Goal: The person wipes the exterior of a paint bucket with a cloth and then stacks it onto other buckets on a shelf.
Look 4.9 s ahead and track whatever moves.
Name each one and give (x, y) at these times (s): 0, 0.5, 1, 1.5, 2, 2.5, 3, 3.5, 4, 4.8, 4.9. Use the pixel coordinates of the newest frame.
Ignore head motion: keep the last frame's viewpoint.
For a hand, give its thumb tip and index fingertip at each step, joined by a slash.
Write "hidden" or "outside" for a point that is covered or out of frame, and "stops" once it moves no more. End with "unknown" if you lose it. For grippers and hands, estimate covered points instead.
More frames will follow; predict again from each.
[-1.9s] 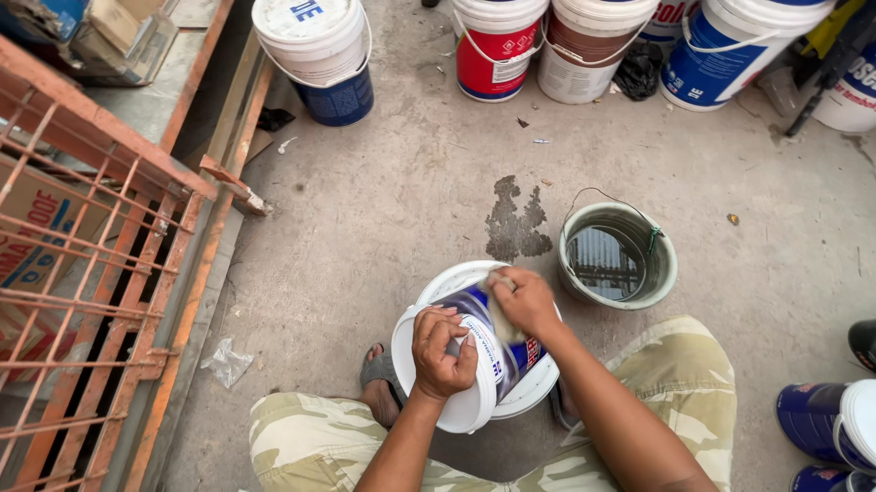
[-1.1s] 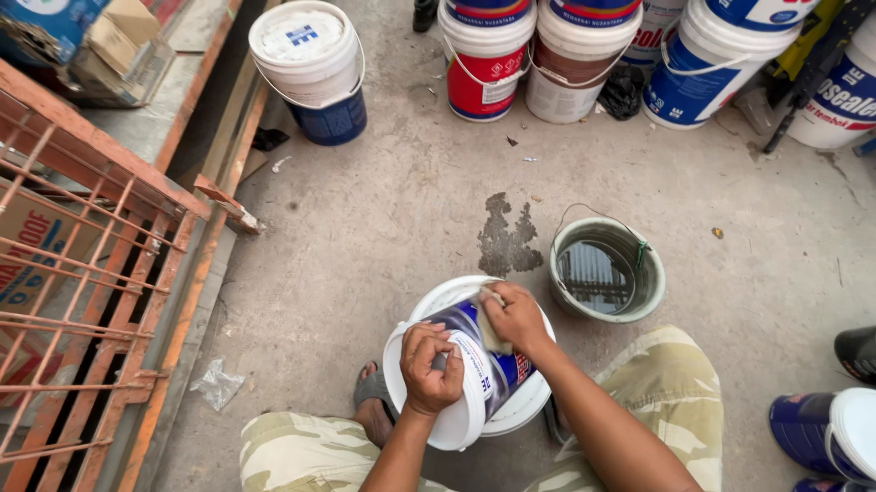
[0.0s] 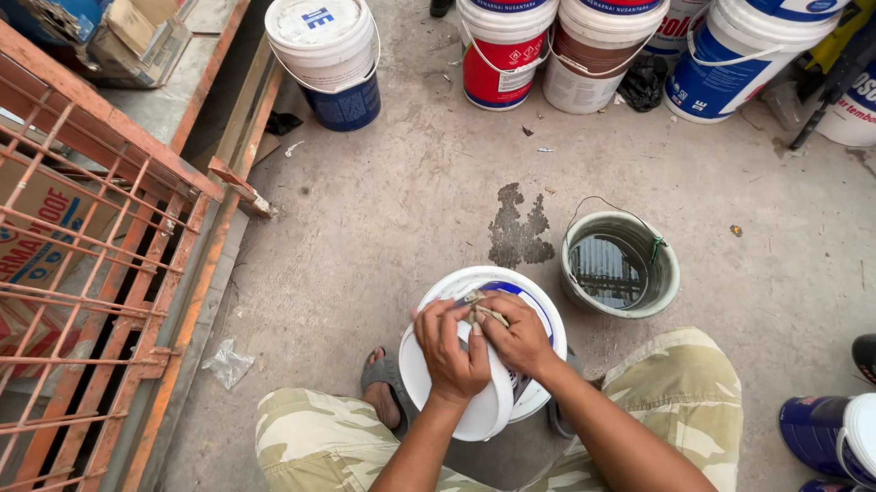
small blue paint bucket with white lid: (472, 364) (456, 344) (458, 350) (460, 356) (458, 353) (460, 356) (458, 360) stops
beige cloth rag: (480, 312) (509, 293) (508, 307) (484, 316) (508, 310) (504, 309) (468, 313) (493, 317) (501, 296) (489, 308) (478, 317)
left hand: (478, 334)/(472, 323) (501, 345)/(490, 353) (480, 330)/(467, 339) (496, 357)/(474, 367) (495, 336)/(479, 345) (486, 339)/(472, 350) (472, 345)/(456, 364) (472, 351)/(456, 366) (493, 358)/(475, 361) (499, 370)/(481, 366) (496, 372)/(478, 367)
right hand: (478, 321)/(471, 315) (513, 291)/(510, 287) (513, 298)/(510, 294) (484, 329)/(478, 323) (510, 297)/(509, 294) (509, 296)/(502, 294) (477, 332)/(462, 324) (493, 310)/(492, 295) (505, 297)/(500, 298) (490, 311)/(480, 312) (481, 318)/(470, 318)

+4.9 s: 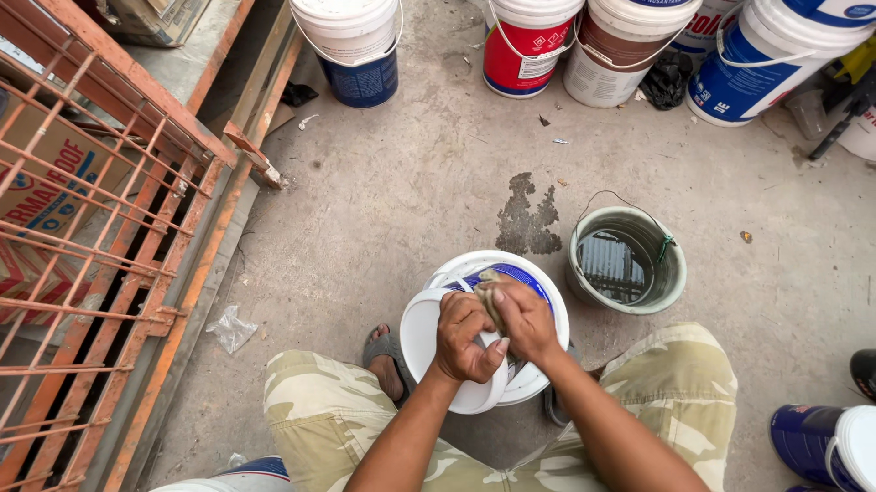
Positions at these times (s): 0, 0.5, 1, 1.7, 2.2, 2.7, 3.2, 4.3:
beige cloth rag: (491, 297) (510, 287) (518, 279) (521, 288) (521, 291) (495, 287) stops
left hand: (508, 349)/(489, 343) (517, 358)/(497, 348) (512, 326)/(496, 325) (496, 314)/(480, 314) (499, 334)/(498, 320) (489, 323)/(496, 309) (486, 324)/(484, 322) (491, 326)/(488, 334)
right hand: (495, 298)/(483, 297) (507, 276)/(504, 274) (519, 278)/(515, 276) (526, 282)/(520, 278) (527, 286)/(522, 279) (502, 300)/(494, 292) (498, 299)/(490, 292) (499, 312)/(484, 293)

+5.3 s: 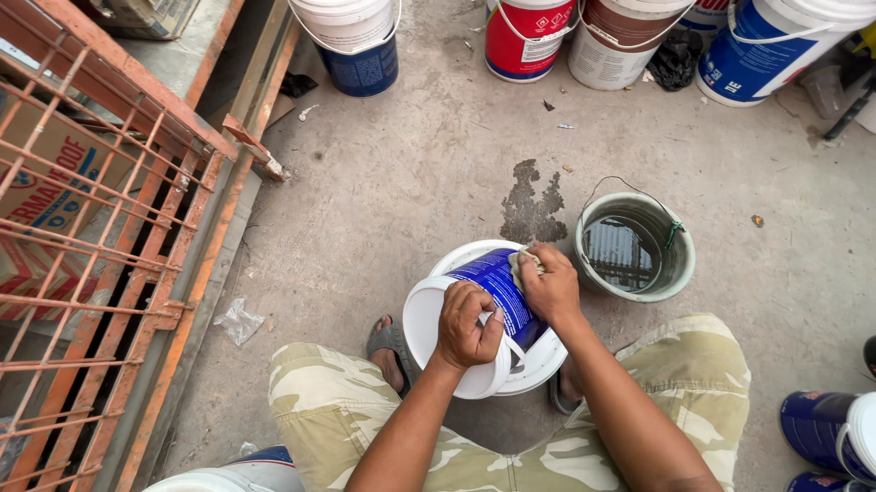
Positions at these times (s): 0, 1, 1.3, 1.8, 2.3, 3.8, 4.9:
beige cloth rag: (524, 267) (487, 282) (517, 279) (520, 281) (508, 292) (520, 265) (503, 331)
left hand: (497, 318)/(490, 322) (514, 347)/(506, 330) (494, 315)/(483, 304) (502, 308)/(483, 296) (505, 334)/(507, 317) (491, 321)/(490, 327) (465, 304)/(463, 307)
right hand: (526, 266)/(526, 261) (488, 288)/(478, 283) (521, 276)/(517, 272) (521, 276)/(517, 267) (505, 290)/(504, 277) (525, 264)/(522, 274) (504, 344)/(495, 330)

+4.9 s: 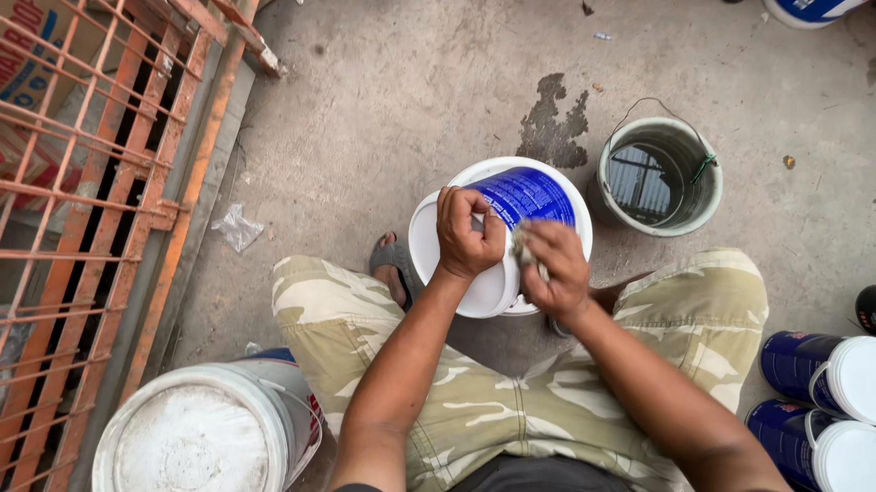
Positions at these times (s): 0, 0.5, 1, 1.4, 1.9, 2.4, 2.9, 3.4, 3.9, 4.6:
small blue paint bucket with white lid: (487, 241) (484, 241) (493, 248) (496, 248) (502, 261) (495, 244) (494, 244) (493, 247) (497, 248) (498, 253)
beige cloth rag: (524, 250) (551, 193) (513, 199) (523, 204) (543, 209) (560, 201) (527, 205) (521, 208) (553, 193) (541, 199)
left hand: (487, 218)/(485, 221) (490, 221)/(480, 215) (519, 236)/(510, 233) (514, 232)/(507, 231) (522, 239)/(500, 221) (540, 255)/(531, 253) (512, 243)/(515, 231) (510, 242)/(513, 235) (514, 250)/(514, 249) (516, 251)/(515, 255)
right hand: (523, 264)/(516, 249) (554, 189)/(549, 185) (512, 206)/(506, 203) (521, 207)/(517, 202) (535, 192)/(532, 184) (569, 195)/(567, 183) (521, 207)/(526, 210) (524, 220)/(528, 218) (559, 183)/(556, 184) (543, 192)/(544, 191)

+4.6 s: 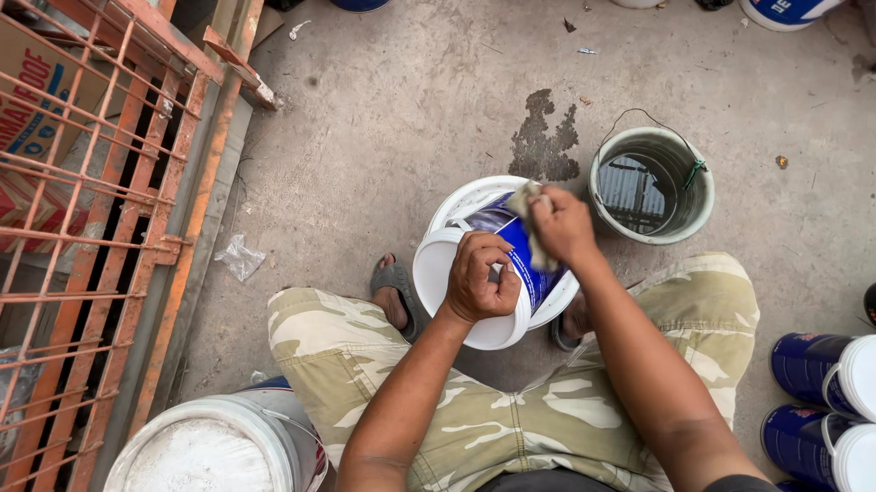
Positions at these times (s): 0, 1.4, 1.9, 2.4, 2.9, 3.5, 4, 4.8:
beige cloth rag: (530, 215) (537, 210) (511, 233) (533, 218) (539, 206) (503, 230) (506, 232) (542, 248)
left hand: (505, 270)/(504, 274) (514, 263)/(494, 256) (505, 270)/(497, 269) (506, 278)/(496, 273) (516, 278)/(503, 275) (504, 274)/(493, 275) (503, 254)/(492, 258) (531, 240)/(515, 252)
right hand: (531, 208)/(533, 206) (539, 222)/(540, 211) (506, 251)/(496, 242) (535, 217)/(535, 210) (536, 212)/(536, 208) (503, 239)/(502, 231) (514, 243)/(508, 239) (540, 264)/(536, 240)

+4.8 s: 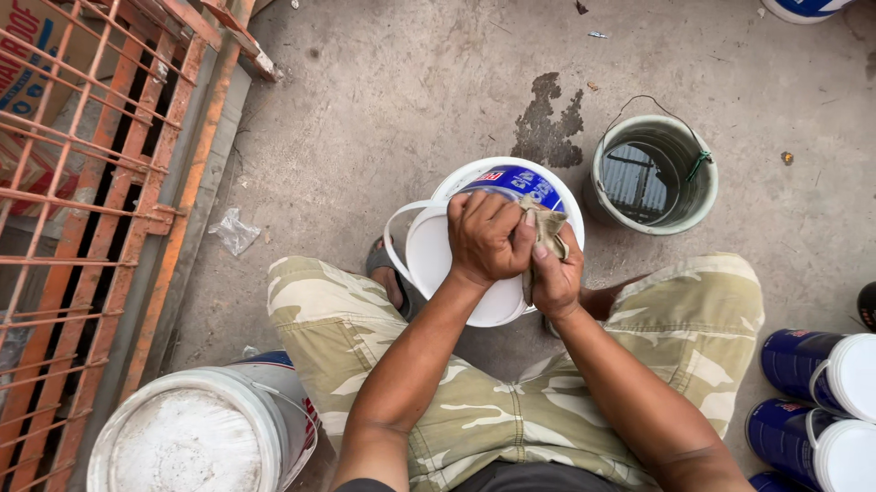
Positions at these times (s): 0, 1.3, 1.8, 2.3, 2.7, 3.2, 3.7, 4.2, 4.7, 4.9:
small blue paint bucket with white lid: (482, 246) (478, 222) (481, 218) (490, 219) stops
beige cloth rag: (545, 232) (559, 234) (590, 201) (589, 218) (589, 230) (573, 238) (578, 239) (578, 235) stops
left hand: (534, 223)/(517, 235) (578, 202)/(562, 204) (593, 205)/(587, 183) (605, 241)/(612, 202) (578, 247)/(582, 214) (565, 249)/(571, 222) (569, 250)/(571, 222) stops
right hand: (542, 248)/(539, 224) (588, 215)/(566, 215) (604, 205)/(587, 199) (653, 224)/(604, 209) (637, 227)/(593, 216) (606, 227)/(568, 225) (603, 225)/(564, 227) (598, 223)/(572, 228) (596, 223)/(571, 228) (604, 220)/(577, 223)

